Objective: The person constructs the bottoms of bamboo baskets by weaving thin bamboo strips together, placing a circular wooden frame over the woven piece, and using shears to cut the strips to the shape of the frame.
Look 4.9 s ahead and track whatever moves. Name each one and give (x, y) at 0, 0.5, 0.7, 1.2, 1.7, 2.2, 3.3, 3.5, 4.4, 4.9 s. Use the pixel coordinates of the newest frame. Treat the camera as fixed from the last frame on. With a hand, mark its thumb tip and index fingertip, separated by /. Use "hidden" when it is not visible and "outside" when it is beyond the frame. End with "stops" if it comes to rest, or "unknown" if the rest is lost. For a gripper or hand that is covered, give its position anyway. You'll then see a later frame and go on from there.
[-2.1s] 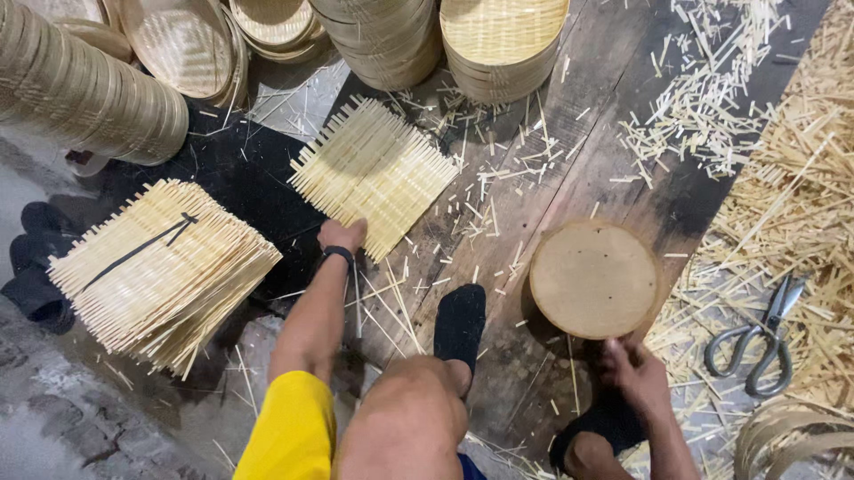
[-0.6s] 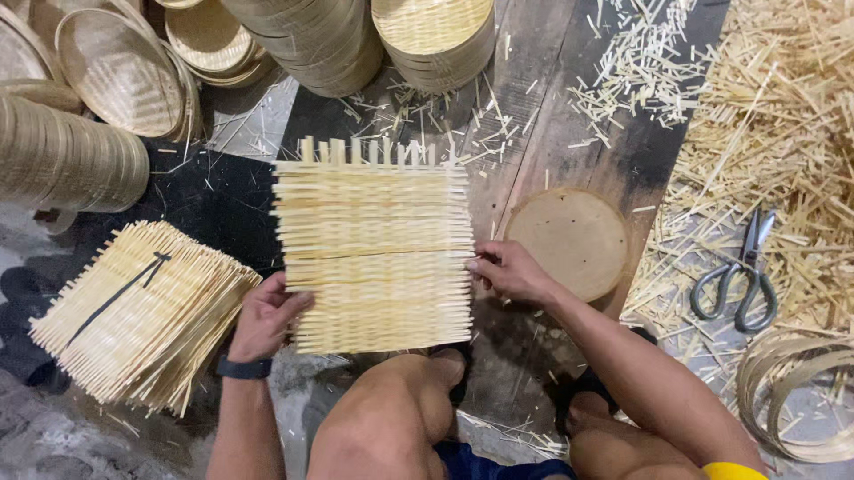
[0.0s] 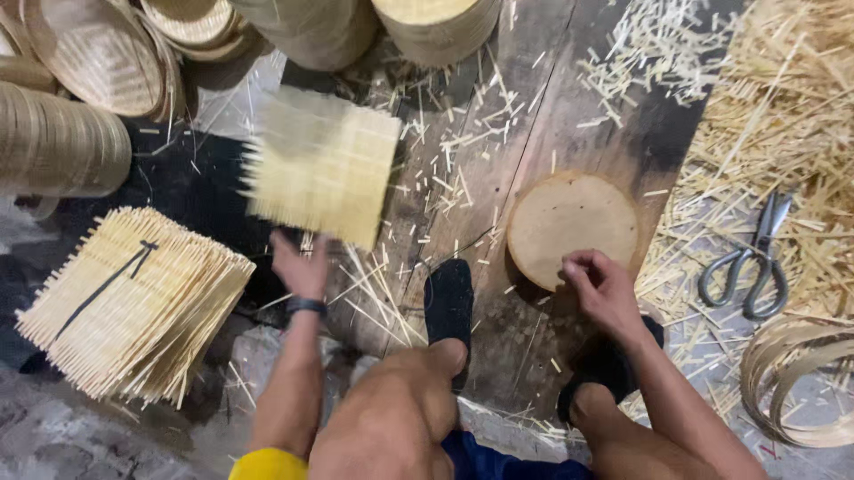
woven bamboo mat: (323, 167) (335, 166) (335, 166) (337, 166) (550, 155) (574, 223) (582, 219) (588, 211) (574, 217) (574, 217)
bamboo ring: hidden hidden hidden hidden hidden hidden hidden outside (848, 223) (662, 349)
left hand: (326, 242)/(303, 237) (469, 312)/(464, 319) (421, 227)/(404, 201) (372, 204)/(371, 205) (469, 245)/(499, 219) (502, 209)/(478, 192) (549, 291)/(597, 251) (550, 290)/(600, 250) (705, 197)/(712, 212) (639, 183)/(642, 247)
right hand: (568, 266)/(566, 263) (531, 317)/(532, 264) (535, 324)/(530, 299) (571, 324)/(569, 309) (717, 258)/(646, 251) (626, 257)/(629, 249) (716, 291)/(732, 290) (807, 370)/(834, 384) outside (639, 277)/(656, 258)

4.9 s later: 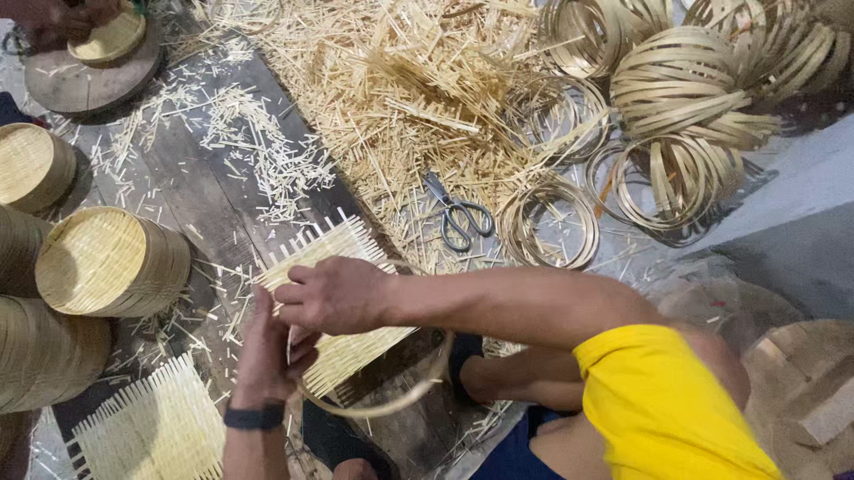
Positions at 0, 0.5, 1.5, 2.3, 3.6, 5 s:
woven bamboo mat: (340, 313) (340, 313) (340, 313) (340, 313) (337, 280) (326, 315)
bamboo ring: (374, 340) (369, 331) (326, 302) (336, 307) (342, 297) hidden
left hand: (252, 291)/(308, 307) (281, 290)/(307, 298) (268, 325)/(266, 320) (297, 340)/(290, 339) (309, 269)/(310, 264) (328, 358)/(328, 332)
right hand: (298, 330)/(293, 314) (320, 289)/(330, 261) (365, 270)/(371, 263) (372, 275)/(377, 267) (345, 366)/(320, 336) (452, 245)/(455, 234)

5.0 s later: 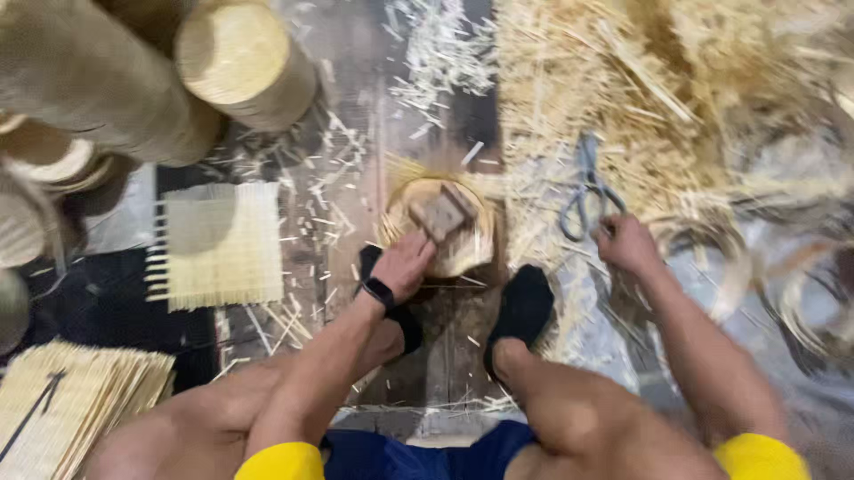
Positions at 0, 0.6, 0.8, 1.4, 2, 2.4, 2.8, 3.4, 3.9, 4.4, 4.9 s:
woven bamboo mat: (438, 224) (430, 201) (440, 203) (444, 204) (450, 218) (449, 209) (453, 212) (453, 218) (443, 215) stops
round wooden mold with handle: (440, 217) (431, 205) (444, 204) (446, 207) (450, 225) (449, 215) (455, 219) (454, 228) (443, 222) stops
metal shears: (588, 193) (585, 221) (577, 245) (522, 202) (520, 205) (517, 202) (520, 206) (503, 198) (495, 209) (513, 205) (506, 204)
left hand: (418, 263)/(433, 243) (454, 222)/(440, 194) (465, 228)/(455, 197) (471, 228)/(428, 180) (450, 254)/(455, 182) (477, 241)/(434, 177) (453, 240)/(436, 180) (439, 243)/(458, 184) (461, 245)/(455, 201) (447, 251)/(465, 211) (468, 226)/(422, 185)
right hand: (591, 232)/(601, 222) (583, 260)/(584, 248) (563, 268)/(579, 279) (520, 219)/(550, 211) (530, 215)/(549, 207) (533, 215)/(548, 210) (536, 216)/(550, 207) (522, 217)/(540, 199) (524, 220)/(535, 214) (523, 215)/(541, 200) (515, 216)/(537, 199)

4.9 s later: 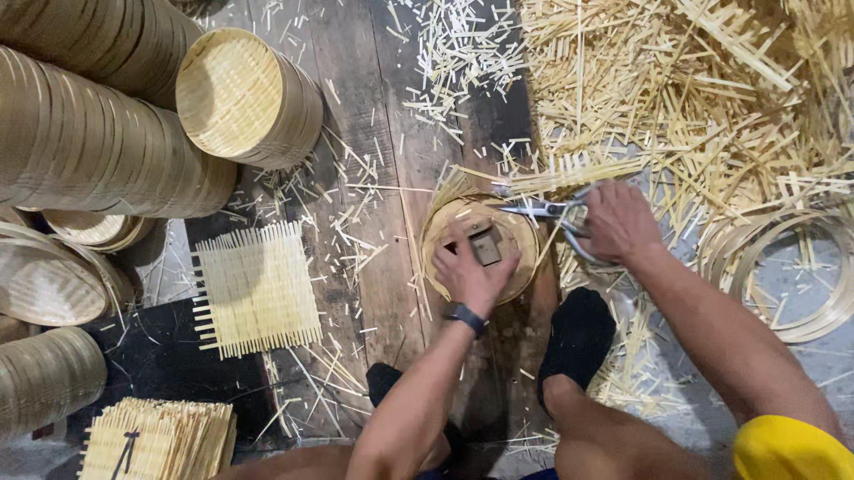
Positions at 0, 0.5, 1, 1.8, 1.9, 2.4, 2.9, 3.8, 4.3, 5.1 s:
woven bamboo mat: (479, 248) (491, 250) (485, 253) (494, 262) (495, 264) (500, 268) (494, 270) (483, 244) (506, 229) (455, 215)
round wooden mold with handle: (482, 248) (494, 250) (489, 253) (491, 269) (491, 269) (498, 275) (492, 274) (491, 255) (518, 251) (592, 288)
bamboo ring: hidden hidden hidden (494, 262) (495, 263) (501, 268) (494, 270) (482, 246) (505, 233) (453, 215)
metal shears: (558, 216) (553, 214) (556, 214) (667, 171) (664, 182) stops
left hand: (515, 252)/(455, 214) (509, 281)/(500, 213) (478, 294)/(511, 241) (470, 209)/(462, 199) (483, 211)/(475, 205) (493, 209)/(489, 209) (446, 256)/(439, 254) (447, 280)/(447, 281) (465, 239)/(473, 227) (477, 276)/(485, 247)
right hand: (570, 228)/(595, 203) (576, 217)/(592, 199) (591, 220)/(601, 216) (645, 210)/(676, 182) (581, 240)/(581, 216) (545, 245)/(555, 249) (546, 268)/(551, 270) (549, 257)/(553, 257) (535, 248)/(537, 243) (636, 295)/(609, 273)

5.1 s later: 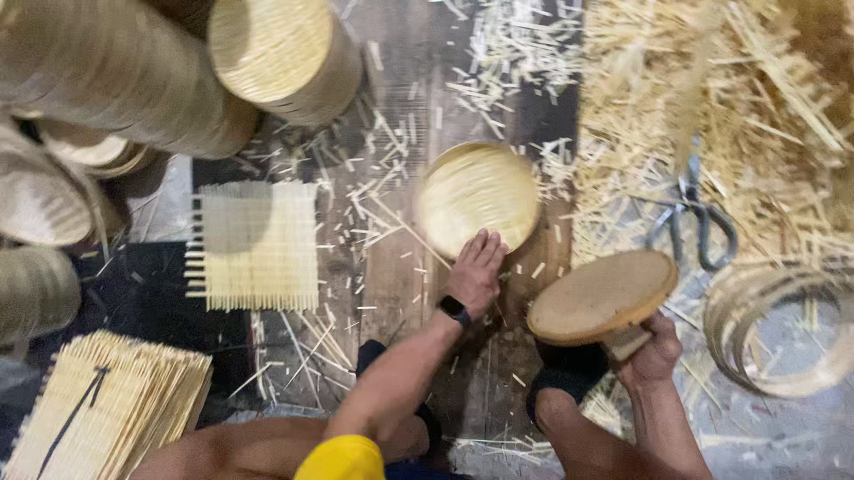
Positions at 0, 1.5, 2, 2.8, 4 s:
woven bamboo mat: (478, 203) (291, 52) stops
woven bamboo mat: (256, 245) (256, 245) (259, 244) (269, 213) (517, 230)
round wooden mold with handle: (603, 299) (524, 247) (516, 235) (516, 235) hidden
left hand: (490, 268)/(505, 240) (459, 223)/(468, 230) (328, 252)/(274, 243) (288, 255)/(289, 258) (458, 237)/(438, 212)
right hand: (648, 313)/(623, 287) (575, 246)/(543, 227) (579, 288)/(565, 292) (591, 283)/(575, 283) (579, 243)/(587, 242)

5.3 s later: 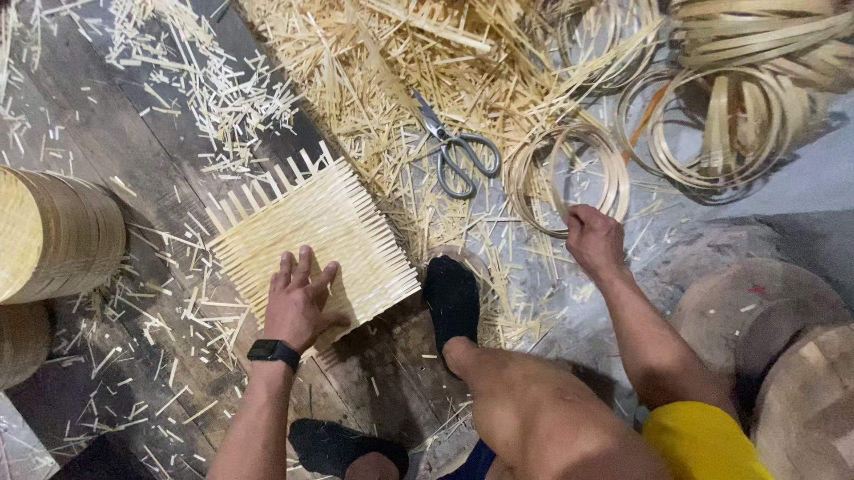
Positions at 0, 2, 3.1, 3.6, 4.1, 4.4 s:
woven bamboo mat: (315, 251) (291, 285) stops
bamboo ring: (582, 177) (359, 249) (319, 266) (320, 260) stops
left hand: (350, 325)/(336, 263) (240, 268)/(274, 272) (254, 292)/(245, 282) (269, 295)/(257, 290) (275, 293)/(266, 291) (278, 294)/(271, 291)
right hand: (570, 217)/(569, 212) (389, 144)/(414, 163) (364, 227)/(361, 214) (365, 227)/(363, 212) (365, 217)/(366, 207) (366, 220)/(368, 209)

